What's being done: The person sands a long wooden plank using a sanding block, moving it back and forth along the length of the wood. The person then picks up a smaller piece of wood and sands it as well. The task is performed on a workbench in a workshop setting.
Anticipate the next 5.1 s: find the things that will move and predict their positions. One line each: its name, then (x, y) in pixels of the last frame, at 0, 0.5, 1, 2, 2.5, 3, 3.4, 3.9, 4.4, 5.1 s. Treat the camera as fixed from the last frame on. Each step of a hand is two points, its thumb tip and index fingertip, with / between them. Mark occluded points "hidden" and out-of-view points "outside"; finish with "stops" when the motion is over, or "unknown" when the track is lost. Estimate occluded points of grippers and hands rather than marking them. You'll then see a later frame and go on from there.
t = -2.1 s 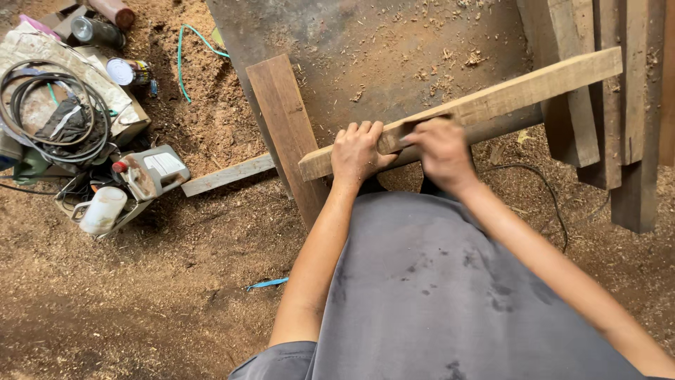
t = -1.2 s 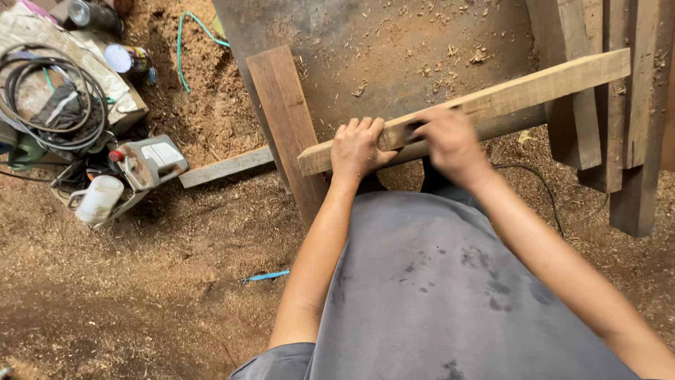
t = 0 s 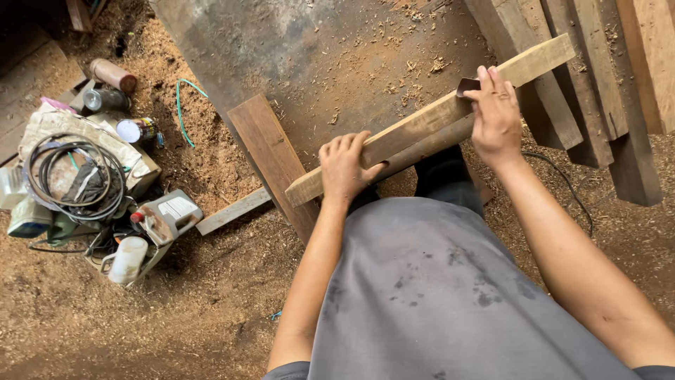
long light wooden plank: (430, 121) (434, 121) (436, 118) (432, 132) (453, 123) (456, 118) (455, 121) (456, 114) (439, 122) (424, 124)
dark folded sandpaper piece: (469, 88) (490, 86) (434, 120) (510, 86) (586, 49) (554, 70) (464, 113) (435, 130) (387, 151) (376, 146)
left hand: (386, 165)/(367, 132) (411, 150)/(401, 121) (414, 147)/(402, 122) (449, 137)/(434, 102) (456, 139)/(473, 108) (447, 159)/(458, 118) (434, 168)/(428, 130) (397, 174)/(372, 138) (371, 185)/(352, 148) (368, 171)/(346, 123)
right hand: (472, 105)/(456, 97) (495, 100)/(480, 98) (459, 123)/(441, 115) (529, 104)/(505, 91) (588, 62)/(581, 52) (565, 86)/(562, 75) (468, 131)/(471, 107) (440, 150)/(422, 113) (395, 168)/(375, 135) (379, 164)/(367, 131)

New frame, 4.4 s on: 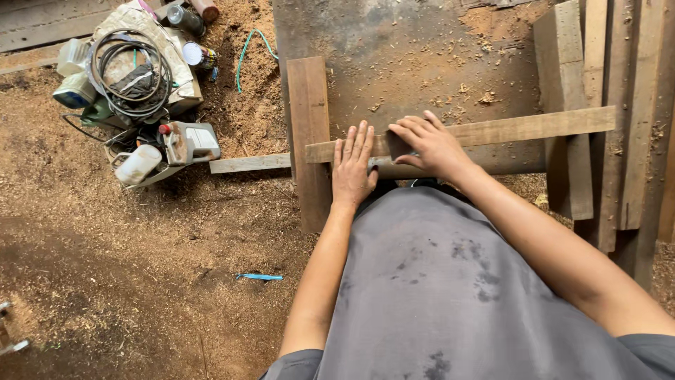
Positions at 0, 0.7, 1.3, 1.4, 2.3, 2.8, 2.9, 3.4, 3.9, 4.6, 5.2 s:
long light wooden plank: (456, 136) (442, 133) (439, 131) (440, 130) (439, 130) (442, 128) (440, 129) (437, 128) (435, 127) (437, 128) (442, 124)
dark folded sandpaper piece: (400, 144) (392, 134) (408, 135) (420, 130) (404, 133) (398, 132) (386, 134) (407, 127) (454, 127) (419, 125) (459, 118)
left hand: (373, 172)/(370, 127) (375, 158)/(374, 105) (373, 155)/(372, 120) (374, 155)/(371, 124) (377, 155)/(368, 129) (378, 154)/(368, 130) (377, 150)/(367, 130) (376, 154)/(364, 131) (375, 154)/(362, 131) (376, 155)/(363, 131) (421, 150)/(417, 105)
right hand: (400, 163)/(395, 124) (388, 152)/(390, 117) (402, 153)/(404, 115) (413, 147)/(418, 110) (400, 146)/(405, 119) (404, 137)/(401, 132) (394, 140)/(388, 133) (407, 128)/(410, 126) (464, 132)/(462, 128) (431, 131)/(426, 129) (465, 116)/(467, 118)

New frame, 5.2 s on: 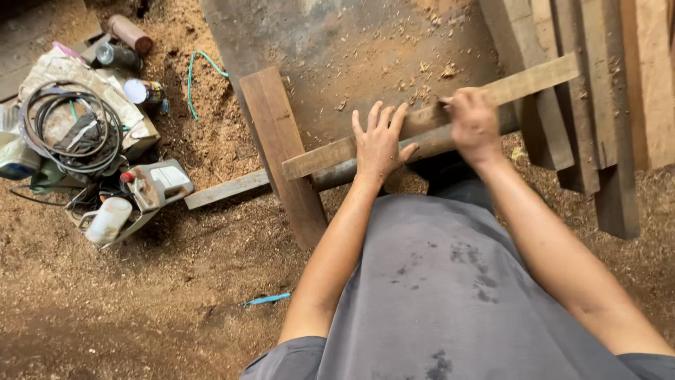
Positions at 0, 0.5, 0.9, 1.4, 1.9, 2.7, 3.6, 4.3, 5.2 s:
long light wooden plank: (430, 118) (454, 114) (452, 116) (456, 112) (452, 111) (457, 109) (451, 91) (449, 123) (443, 134)
dark folded sandpaper piece: (445, 108) (473, 101) (501, 98) (475, 105) (464, 104) (550, 75) (514, 51) (502, 89) (520, 95)
left hand: (414, 146)/(402, 104) (437, 138)/(433, 104) (436, 138)/(432, 107) (439, 132)/(436, 105) (432, 134)/(431, 104) (442, 133)/(431, 103) (465, 110)/(438, 60) (455, 147)/(460, 90) (465, 158)/(463, 100)
right hand: (451, 105)/(454, 106) (480, 111)/(474, 87) (499, 116)/(491, 85) (487, 123)/(474, 84) (465, 125)/(457, 80) (550, 99)/(539, 54) (512, 68)/(515, 42) (506, 103)/(503, 100) (507, 99)/(506, 101)

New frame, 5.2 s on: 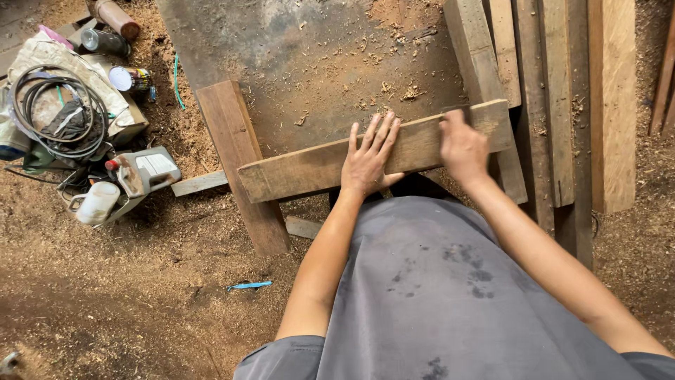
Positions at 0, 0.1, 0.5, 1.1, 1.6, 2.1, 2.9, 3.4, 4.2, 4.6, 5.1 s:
dark folded sandpaper piece: (458, 117) (421, 130) (423, 137) (473, 112) (442, 121) (445, 119) (471, 122) (454, 131) (460, 150) (434, 152) (421, 144)
left hand: (402, 178)/(395, 122) (403, 173)/(398, 122) (402, 172)/(404, 128) (400, 175)/(402, 129) (396, 178)/(398, 124) (400, 179)/(401, 117) (400, 177)/(403, 116) (400, 176)/(404, 117) (399, 178)/(402, 119) (398, 174)/(401, 128) (378, 182)/(380, 129)
right hand: (444, 120)/(445, 121) (413, 142)/(413, 137) (423, 143)/(422, 142) (469, 127)/(469, 125) (450, 135)/(455, 112) (451, 130)/(443, 125) (482, 132)/(470, 125) (465, 138)/(453, 120) (466, 167)/(470, 160) (438, 168)/(437, 164) (424, 157)/(425, 153)

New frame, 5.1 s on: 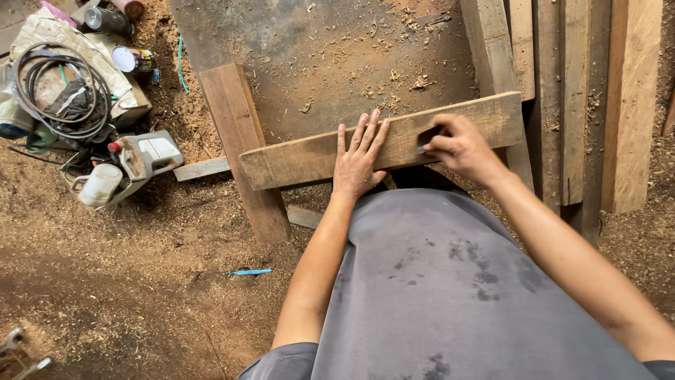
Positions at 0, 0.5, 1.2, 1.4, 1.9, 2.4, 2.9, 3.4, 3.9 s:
dark folded sandpaper piece: (428, 139) (435, 117) (398, 128) (398, 128) (408, 127) (412, 127) (415, 136) (422, 136) (413, 140)
left hand: (382, 176)/(387, 122) (370, 172)/(385, 120) (364, 145)/(352, 119) (362, 145)/(351, 120) stops
right hand: (431, 152)/(431, 149) (436, 134)/(439, 127) (398, 144)/(401, 139) (403, 144)/(407, 139) (412, 134)/(416, 131) (415, 141)/(417, 135) (418, 144)/(424, 141) (421, 142)/(426, 138) (414, 150)/(418, 147)

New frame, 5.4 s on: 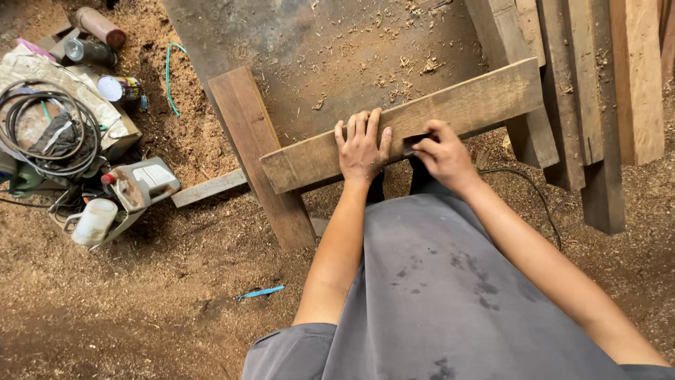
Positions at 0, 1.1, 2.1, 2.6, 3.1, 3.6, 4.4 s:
dark folded sandpaper piece: (416, 144) (410, 119) (430, 98) (448, 93) (423, 101) (439, 124) (358, 123)
left hand: (389, 129)/(375, 108) (374, 133)/(374, 110) (371, 132)/(365, 107) (369, 131)/(363, 106) (367, 132)/(361, 107) (367, 132)/(362, 109) (341, 127)/(333, 114)
right hand: (419, 153)/(420, 146) (413, 126)/(417, 123) (431, 108)/(435, 106) (452, 105)/(456, 103) (427, 113)/(433, 113) (447, 137)/(450, 132) (363, 137)/(364, 134)

